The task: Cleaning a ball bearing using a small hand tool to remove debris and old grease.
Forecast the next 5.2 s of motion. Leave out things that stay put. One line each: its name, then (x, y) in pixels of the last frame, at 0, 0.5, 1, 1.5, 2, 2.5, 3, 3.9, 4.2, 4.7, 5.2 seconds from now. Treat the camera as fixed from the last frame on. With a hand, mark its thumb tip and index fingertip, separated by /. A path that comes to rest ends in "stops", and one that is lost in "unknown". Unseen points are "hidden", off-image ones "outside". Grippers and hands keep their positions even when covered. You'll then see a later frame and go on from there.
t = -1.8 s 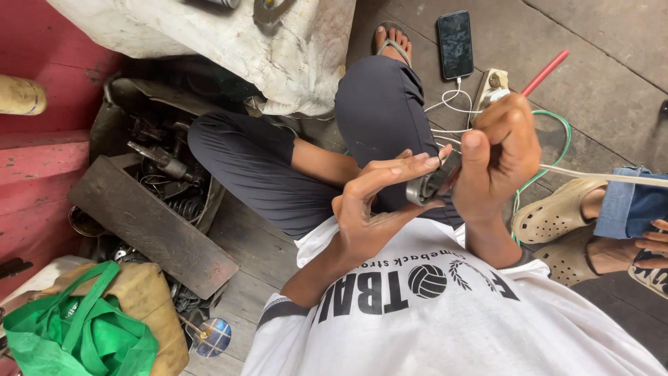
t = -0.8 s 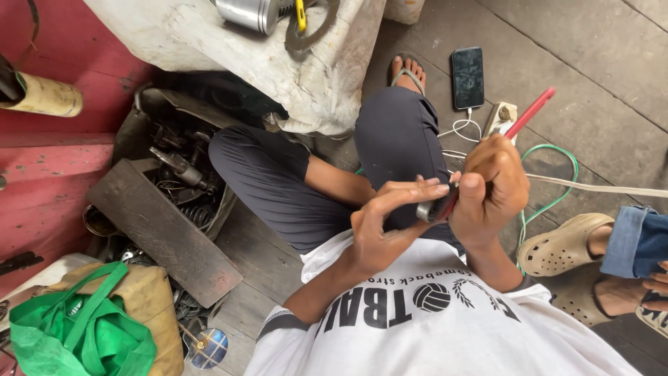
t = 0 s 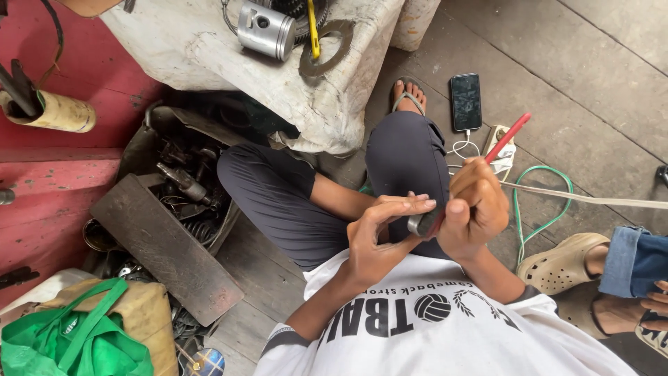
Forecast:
steel ball bearing: (420, 223) (415, 217) (415, 218) (408, 214) (409, 211) (400, 201) (395, 183) (391, 172) (400, 185) (406, 178) (427, 159)
red-handled wire brush: (478, 175) (473, 165) (492, 159) (477, 167) (476, 166) (445, 162) (428, 183) (408, 174) (415, 188) (414, 183) (464, 159)
left hand: (437, 230)/(415, 202) (431, 226)/(415, 203) (430, 225)/(413, 206) (425, 219)/(403, 204) (424, 226)/(398, 199) (422, 214)/(396, 190) (423, 222)/(402, 182) (293, 218)/(274, 201) (282, 188)/(244, 170) (316, 267)/(267, 263) (401, 185)/(402, 126)
right hand: (458, 202)/(453, 211) (446, 175)/(455, 194) (450, 168)/(467, 192) (438, 175)/(459, 195) (434, 172)/(459, 196) (403, 172)/(424, 183) (385, 208)/(390, 168) (373, 198)/(380, 158) (381, 214)/(385, 171) (389, 205)/(389, 163) (405, 175)/(436, 152)

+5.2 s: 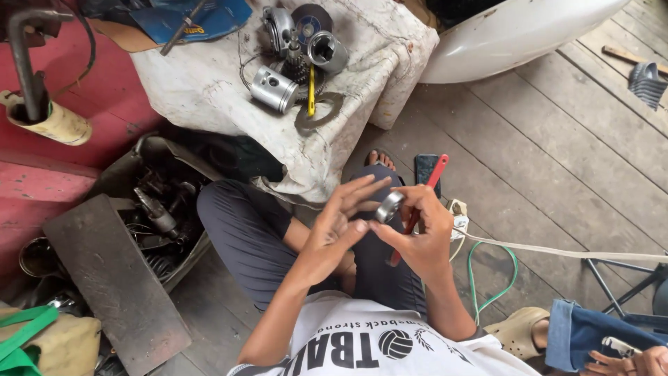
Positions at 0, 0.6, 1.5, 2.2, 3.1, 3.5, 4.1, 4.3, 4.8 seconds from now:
steel ball bearing: (389, 207) (373, 220) (384, 231) (384, 227) (375, 239) (386, 240) (377, 233) stops
red-handled wire brush: (419, 209) (412, 215) (431, 200) (430, 200) (426, 212) (442, 197) (422, 215) (430, 202) (434, 205)
left hand: (367, 222)/(370, 175) (372, 233)/(370, 203) (380, 245)/(381, 219) (380, 240)/(377, 218) (373, 251)/(368, 231) (385, 254)/(379, 232) (376, 254)/(365, 232) (381, 256)/(372, 236) (379, 251)/(367, 231)
right hand: (370, 219)/(397, 201) (386, 211)/(414, 172) (400, 205)/(418, 193) (400, 204)/(415, 198) (393, 215)/(409, 218) (408, 197)/(425, 203) (385, 226)/(403, 228) (399, 203)/(411, 209) (402, 203)/(417, 213)

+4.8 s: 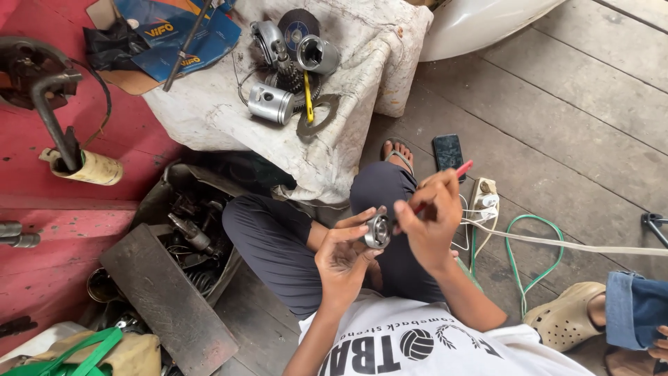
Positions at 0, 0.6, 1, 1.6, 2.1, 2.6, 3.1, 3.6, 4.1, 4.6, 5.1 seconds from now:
steel ball bearing: (378, 231) (378, 235) (374, 228) (381, 230) (379, 236) (368, 231) (378, 236) (385, 238) (389, 242) (391, 239) (374, 227)
red-handled wire brush: (430, 197) (417, 206) (414, 199) (424, 186) (430, 192) (414, 205) (427, 211) (426, 219) (426, 206) (428, 202) (423, 193)
left hand: (381, 251)/(365, 233) (382, 247)/(372, 230) (374, 242)/(365, 223) (383, 245)/(371, 225) (382, 251)/(370, 230) (368, 245)/(359, 215) (379, 250)/(372, 216) (387, 258)/(377, 227) (390, 260)/(381, 233) (393, 255)/(385, 231) (375, 243)/(365, 214)
right hand: (396, 200)/(413, 208) (382, 220)/(401, 225) (378, 213)/(396, 220) (391, 190)/(408, 202) (398, 196)/(418, 207) (380, 210)/(401, 220) (390, 215)/(410, 226) (390, 235)/(409, 242) (394, 214)/(410, 222) (397, 210)/(411, 220) (389, 201)/(406, 212)

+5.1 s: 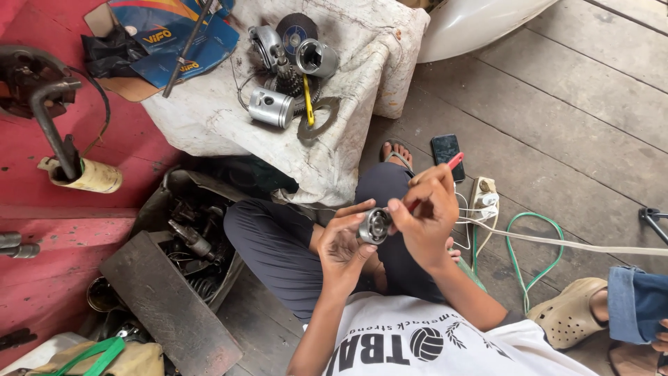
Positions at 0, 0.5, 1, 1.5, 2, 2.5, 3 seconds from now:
red-handled wire brush: (424, 191) (429, 188) (424, 187) (419, 203) (417, 208) (403, 213) (405, 228)
left hand: (377, 242)/(366, 213) (384, 248)/(374, 221) (375, 245)/(363, 217) (380, 256)/(366, 228) (380, 253)/(367, 226) (384, 253)/(375, 227) (386, 247)/(364, 219)
right hand: (390, 199)/(407, 210) (394, 190)/(410, 203) (389, 190)/(407, 201) (384, 218)/(401, 222) (380, 225)/(397, 229) (384, 228)/(387, 213) (383, 234)/(378, 209)

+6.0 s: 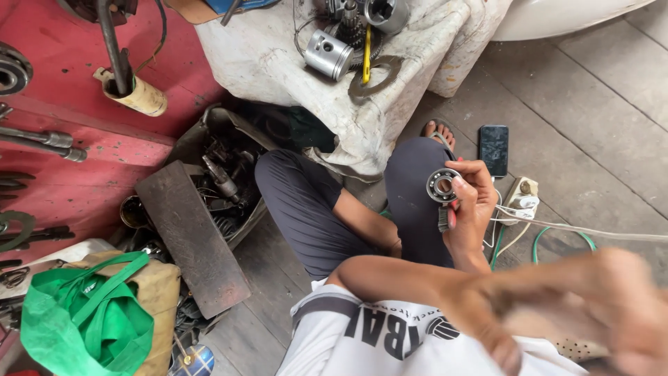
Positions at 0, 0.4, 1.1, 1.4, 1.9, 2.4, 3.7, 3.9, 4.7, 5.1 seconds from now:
steel ball bearing: (444, 185) (474, 193) (457, 190) (445, 180) (447, 192) (445, 187) (444, 194) (443, 193) (446, 198) (450, 198)
red-handled wire brush: (453, 195) (478, 202) (474, 203) (515, 190) (512, 190) (494, 185) (513, 179) (516, 175) (515, 175) (514, 164)
right hand: (461, 182)/(453, 170) (497, 184)/(483, 172) (475, 181)/(473, 165) (478, 200)/(483, 172) (462, 215)/(478, 184) (432, 204)/(447, 190) (453, 186)/(471, 187) (452, 187)/(469, 186) (453, 190)/(473, 191) (465, 178)/(483, 186)

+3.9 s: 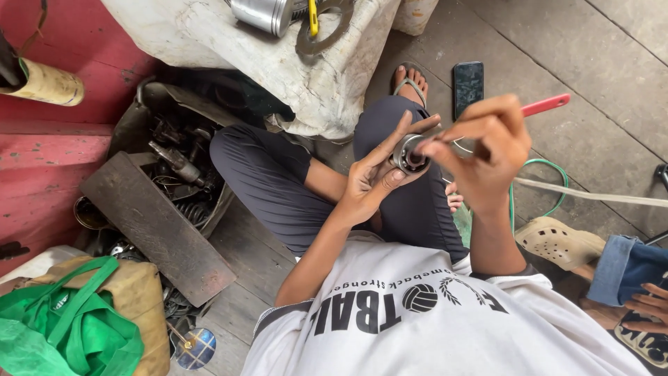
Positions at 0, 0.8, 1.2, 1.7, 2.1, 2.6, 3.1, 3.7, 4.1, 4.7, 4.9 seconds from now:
steel ball bearing: (411, 154) (415, 159) (420, 158) (418, 164) (422, 160) (420, 171) (420, 166) (421, 173) (409, 179) (358, 160) (359, 168)
red-handled wire brush: (491, 123) (490, 122) (488, 109) (480, 121) (487, 100) (479, 110) (478, 110) (495, 108) (485, 142) (500, 164) (487, 163)
left hand: (408, 168)/(408, 113) (415, 170)/(414, 116) (417, 182)/(417, 122) (411, 178)/(417, 130) (411, 173)/(414, 125) (405, 168)/(422, 135) (413, 175)/(424, 135) (419, 201)/(409, 140) (412, 206)/(401, 162) (333, 170)/(367, 135) (333, 176)/(365, 140)
right hand: (420, 146)/(439, 142) (422, 148)/(445, 146) (435, 133)/(456, 139) (416, 149)/(440, 157) (425, 127)/(451, 135) (414, 139)/(440, 148) (421, 152)/(444, 147) (440, 148)/(464, 144) (424, 184)/(450, 181) (536, 205)/(531, 152) (584, 154)/(540, 154)

